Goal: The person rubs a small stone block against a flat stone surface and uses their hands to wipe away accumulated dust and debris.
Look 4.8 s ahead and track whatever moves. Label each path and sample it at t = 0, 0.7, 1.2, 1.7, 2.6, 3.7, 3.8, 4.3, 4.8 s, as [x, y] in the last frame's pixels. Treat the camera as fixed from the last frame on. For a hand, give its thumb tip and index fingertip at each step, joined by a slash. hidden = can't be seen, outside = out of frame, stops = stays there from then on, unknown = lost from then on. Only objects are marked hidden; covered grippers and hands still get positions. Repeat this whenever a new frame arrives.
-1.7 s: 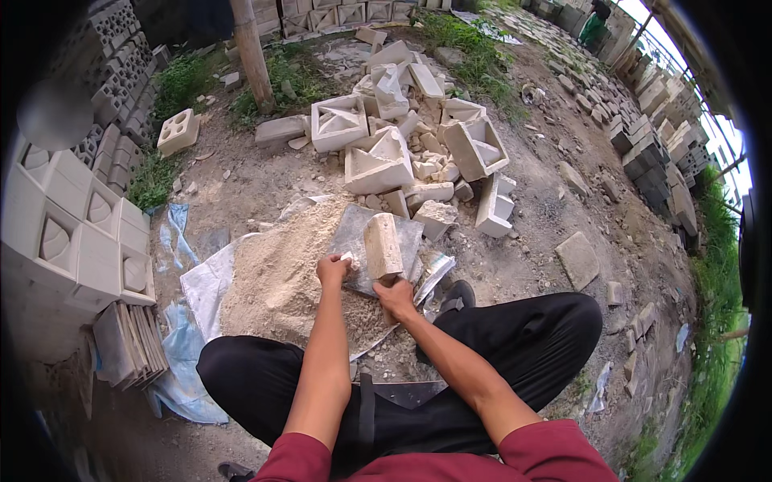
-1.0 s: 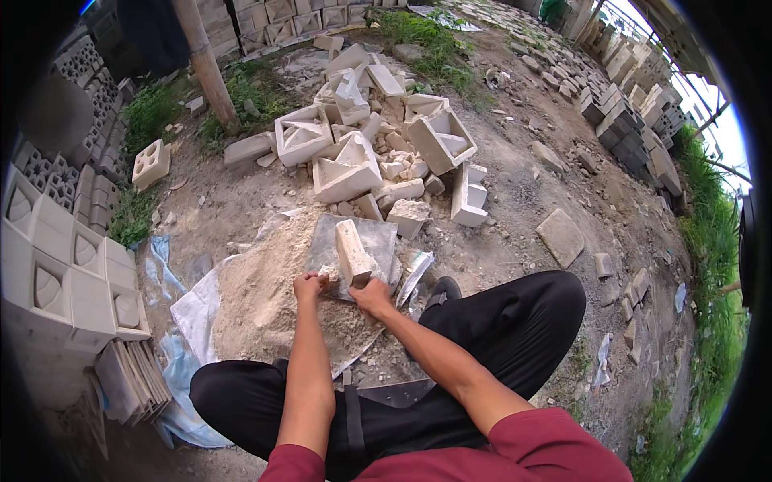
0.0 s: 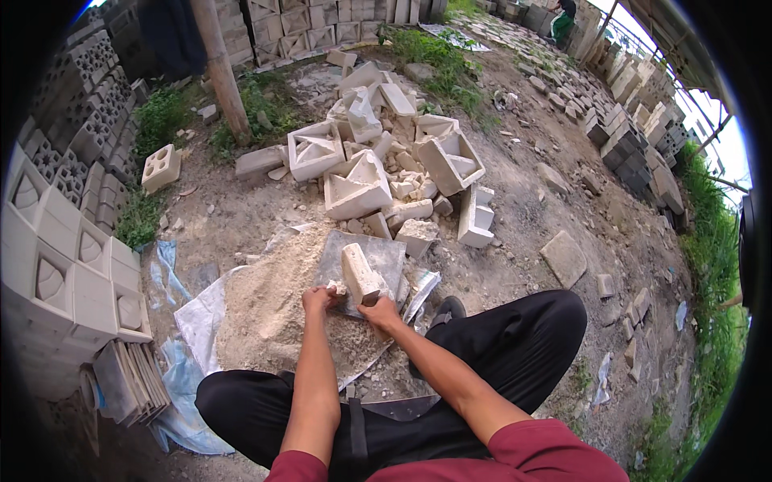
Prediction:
wooden block mallet: [359, 274] [352, 269] [356, 262] [352, 278] [353, 279] [350, 256] [352, 261] [347, 279] [403, 170]
right hand: [356, 306]/[370, 307] [353, 303]/[364, 302] [354, 298]/[362, 295] [355, 311]/[365, 305] [354, 314]/[363, 309] [352, 298]/[360, 287] [354, 301]/[361, 291] [354, 310]/[363, 300] [378, 216]/[380, 224]

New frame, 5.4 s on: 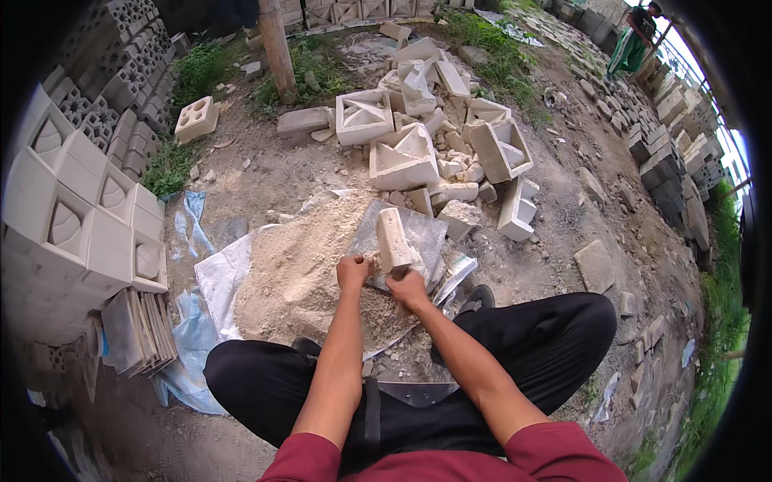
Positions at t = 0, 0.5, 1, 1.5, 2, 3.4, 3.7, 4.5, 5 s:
wooden block mallet: [393, 241] [391, 248] [388, 238] [390, 228] [371, 239] [376, 243] [376, 245] [386, 233] [353, 247]
left hand: [371, 260]/[363, 261] [370, 259]/[360, 264] [367, 260]/[358, 261] [367, 260]/[357, 264] [360, 263]/[349, 266] [361, 265]/[348, 262] [353, 263]/[342, 262] [355, 267]/[346, 264] [351, 266]/[338, 264]
right hand: [387, 279]/[397, 275] [389, 283]/[398, 278] [391, 271]/[402, 269] [386, 268]/[398, 266] [375, 278]/[386, 271] [387, 278]/[394, 273] [386, 275]/[395, 267] [389, 267]/[399, 264] [365, 281]/[374, 275]

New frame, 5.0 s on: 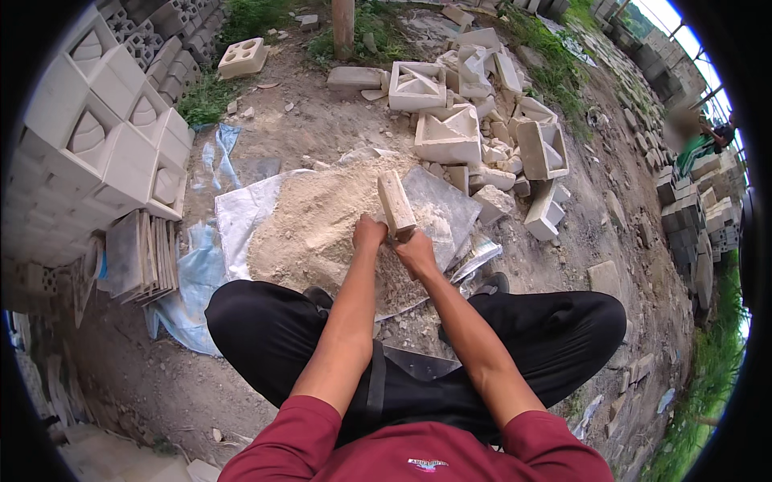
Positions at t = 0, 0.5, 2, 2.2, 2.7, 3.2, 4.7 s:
wooden block mallet: [396, 204] [411, 198] [435, 201] [436, 197] [427, 206] [428, 197] [464, 207]
right hand: [401, 240]/[410, 237] [406, 237]/[416, 235] [432, 237]/[440, 239] [429, 236]/[437, 235] [424, 238]/[434, 237] [422, 236]/[433, 237] [446, 242]/[457, 246]

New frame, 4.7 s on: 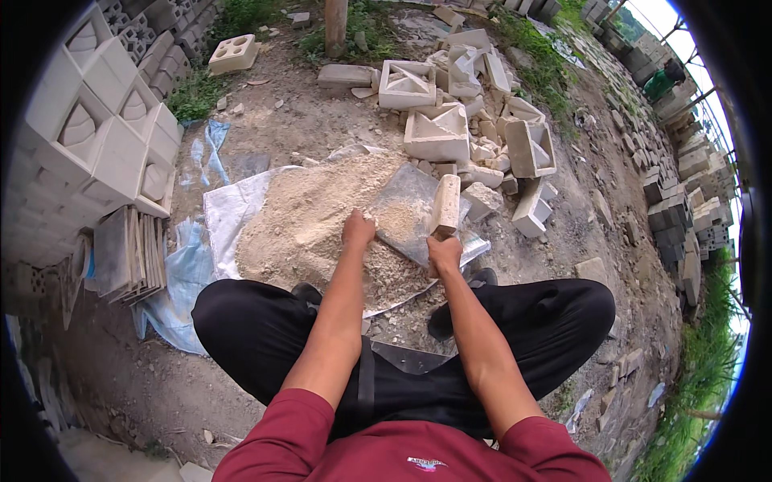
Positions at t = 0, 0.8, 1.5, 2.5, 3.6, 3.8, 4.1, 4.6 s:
wooden block mallet: [446, 205] [412, 198] [415, 206] [373, 217] [424, 214] [427, 214] [440, 198] [423, 198]
small pale stone chunk: [368, 217] [333, 214] [335, 215] [328, 212] [403, 226] [405, 223] [406, 228] [397, 226]
left hand: [375, 221]/[363, 215] [342, 208]/[333, 214] [347, 208]/[338, 213] [347, 206]/[338, 207] [401, 221]/[387, 225] [401, 218]/[390, 221] [405, 220]/[395, 220] [400, 225]/[392, 222]
right hand: [429, 240]/[440, 244] [399, 236]/[412, 236] [399, 244]/[411, 244] [380, 250]/[388, 249] [415, 249]/[422, 246] [415, 248]/[421, 246] [425, 233]/[429, 234] [413, 234]/[418, 235]

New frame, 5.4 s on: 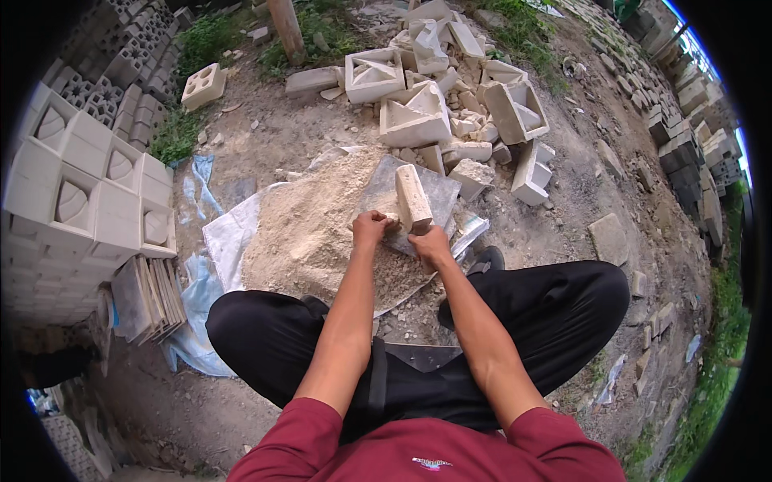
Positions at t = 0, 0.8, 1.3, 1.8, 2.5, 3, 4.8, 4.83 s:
wooden block mallet: [413, 199] [406, 201] [387, 194] [396, 181] [396, 186] [399, 190] [409, 195] [417, 194]
small pale stone chunk: [392, 221] [391, 221] [351, 214] [373, 230] [382, 222] [389, 222] stops
left hand: [394, 220]/[387, 220] [396, 224]/[387, 216] [358, 215]/[346, 216] [378, 233]/[367, 229] [385, 228]/[376, 222] [388, 229]/[382, 219] [390, 225]/[382, 217] [392, 223]/[385, 214]
right hand: [411, 233]/[418, 234] [405, 237]/[415, 234] [385, 231]/[394, 234] [405, 215]/[413, 216] [405, 219]/[412, 215] [402, 223]/[412, 218] [409, 230]/[419, 227] [412, 229]/[421, 225]

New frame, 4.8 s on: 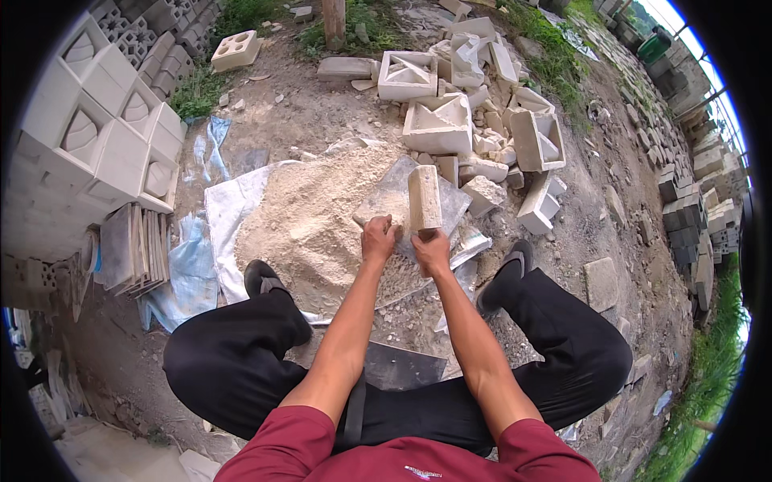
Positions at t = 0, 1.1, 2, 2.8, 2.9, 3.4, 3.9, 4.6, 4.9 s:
wooden block mallet: [425, 200] [415, 198] [420, 192] [405, 206] [412, 197] [411, 188] [400, 183] [395, 198] [391, 203]
small pale stone chunk: [394, 223] [389, 232] [392, 228] [382, 226] [389, 222] [367, 217] [357, 230] [360, 219] [358, 222]
left hand: [394, 224]/[389, 214] [388, 228]/[386, 225] [390, 229]/[390, 225] [386, 228]/[381, 220] [391, 229]/[386, 217] [375, 224]/[361, 219] [371, 225]/[357, 223] stops
right hand: [414, 233]/[423, 231] [413, 238]/[422, 231] [415, 231]/[425, 227] [406, 243]/[414, 238] [412, 238]/[421, 234] [403, 229]/[410, 230] [394, 224]/[402, 220] [395, 237]/[403, 235] [387, 241]/[396, 236]

